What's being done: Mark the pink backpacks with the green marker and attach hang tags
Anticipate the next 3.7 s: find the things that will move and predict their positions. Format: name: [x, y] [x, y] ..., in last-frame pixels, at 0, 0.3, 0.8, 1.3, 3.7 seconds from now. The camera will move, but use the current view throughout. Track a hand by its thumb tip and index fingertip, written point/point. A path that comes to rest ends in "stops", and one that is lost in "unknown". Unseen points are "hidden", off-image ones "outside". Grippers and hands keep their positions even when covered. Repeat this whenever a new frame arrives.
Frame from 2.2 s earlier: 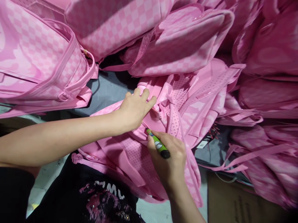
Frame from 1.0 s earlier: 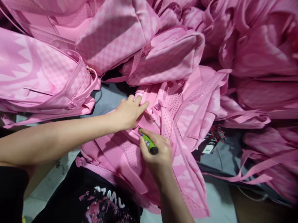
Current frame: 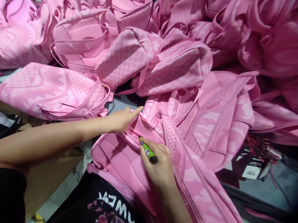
green marker: [148, 151] [138, 142] [136, 140] [138, 140] outside
pink backpack: [156, 173] [152, 165] [145, 165] [147, 166] hidden
right hand: [143, 146]/[141, 140] [133, 140]/[132, 133] [131, 137]/[130, 133] [130, 137]/[130, 133] outside

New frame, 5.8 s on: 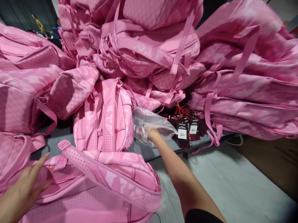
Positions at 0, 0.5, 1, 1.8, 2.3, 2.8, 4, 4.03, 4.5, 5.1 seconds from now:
green marker: hidden [158, 135] [175, 154] [167, 139] [179, 154] [177, 206] [190, 201] [193, 188] [155, 199] [101, 215]
pink backpack: hidden hidden hidden [79, 203] [83, 199] stops
black and pink tag card: hidden hidden [156, 146] [161, 137] [163, 144] [145, 194] [147, 185] [144, 179] [117, 189] [75, 216]
right hand: [143, 126]/[145, 127] [152, 133]/[154, 137] [163, 151]/[164, 151] [160, 136]/[161, 140] [168, 150]/[169, 151] [155, 195]/[156, 203] [172, 181]/[168, 182] [175, 173]/[172, 175] unknown

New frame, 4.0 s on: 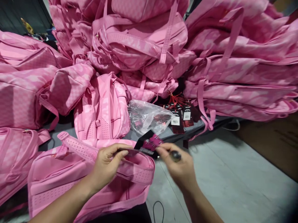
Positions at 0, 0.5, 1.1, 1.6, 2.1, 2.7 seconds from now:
green marker: [175, 155] [143, 165] [99, 179] [73, 167] [63, 171] [44, 178]
pink backpack: [88, 180] [88, 180] [88, 180] [92, 182] [85, 183] [78, 182]
black and pink tag card: [133, 151] [111, 160] [79, 182] [61, 165] [57, 174] hidden
left hand: [124, 150]/[128, 147] [108, 158]/[115, 157] [73, 179]/[77, 178] [51, 183]/[52, 179] [45, 189]/[32, 182] [45, 186]/[38, 176]

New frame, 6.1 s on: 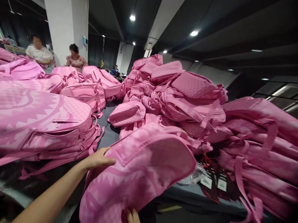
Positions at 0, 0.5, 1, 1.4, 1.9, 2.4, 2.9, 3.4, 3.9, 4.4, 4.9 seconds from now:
green marker: hidden hidden outside [164, 176] [154, 195] [153, 197] [173, 197] [158, 176] [167, 178] [157, 167] [157, 167]
pink backpack: [137, 170] [180, 189] [132, 172] [127, 172] [125, 177] [126, 182] [127, 172] [121, 157] [122, 159] [120, 160] [119, 156]
left hand: [119, 168]/[121, 161] [146, 215]/[153, 217] [101, 168]/[106, 170] [101, 172]/[100, 159] [104, 156]/[99, 157] [149, 167]/[143, 160] [140, 160]/[139, 151] [140, 159]/[139, 154] [143, 161]/[139, 162] [141, 160]/[138, 162] [142, 159]/[138, 160]

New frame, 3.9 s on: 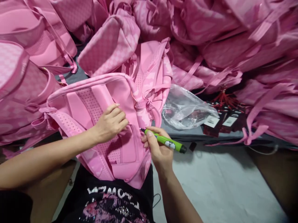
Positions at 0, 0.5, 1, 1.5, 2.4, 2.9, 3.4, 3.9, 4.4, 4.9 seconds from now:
green marker: [163, 140] [149, 127] [150, 125] [147, 123] [150, 125] [149, 135] [143, 139] [137, 145] [139, 156] [141, 139]
pink backpack: [102, 124] [100, 124] [100, 120] [100, 123] [110, 140] [107, 145] outside [129, 168] [131, 159] [127, 155]
left hand: [129, 122]/[123, 124] [126, 121]/[123, 124] [127, 119]/[123, 121] [127, 119]/[124, 121] [127, 117]/[124, 119] [125, 124]/[119, 125] outside/[142, 213] [113, 130]/[113, 127] [120, 122]/[124, 96] [122, 122]/[128, 98]
right hand: [150, 131]/[149, 130] [135, 121]/[136, 123] [136, 119]/[137, 121] [136, 119]/[136, 120] [135, 119]/[136, 122] [137, 129]/[137, 125] unknown

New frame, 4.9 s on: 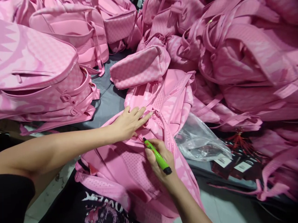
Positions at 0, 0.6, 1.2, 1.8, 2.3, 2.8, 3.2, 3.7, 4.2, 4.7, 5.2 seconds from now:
green marker: [157, 156] [152, 146] [152, 144] [148, 140] [147, 139] [148, 140] [145, 141] [145, 141] [145, 141] [133, 133] [131, 132]
pink backpack: [137, 167] [134, 156] [133, 156] [133, 156] [132, 153] [131, 153] [136, 159] [127, 152] [142, 161] [139, 150] [134, 154]
left hand: [138, 133]/[152, 113] [138, 129]/[144, 110] [138, 127]/[146, 109] [138, 123]/[145, 109] [138, 123]/[145, 109] [138, 124]/[145, 109] [128, 128]/[143, 107] [125, 123]/[139, 107] [121, 119]/[132, 103] [120, 120]/[128, 100] [120, 119]/[129, 102]
right hand: [147, 148]/[148, 141] [144, 144]/[142, 138] [145, 141]/[141, 136] [142, 138]/[141, 135] [141, 136]/[140, 135] [140, 135]/[140, 134] [141, 138]/[140, 135] [139, 137]/[138, 136] [140, 137]/[138, 135] [128, 131]/[128, 126] [126, 130]/[126, 126]

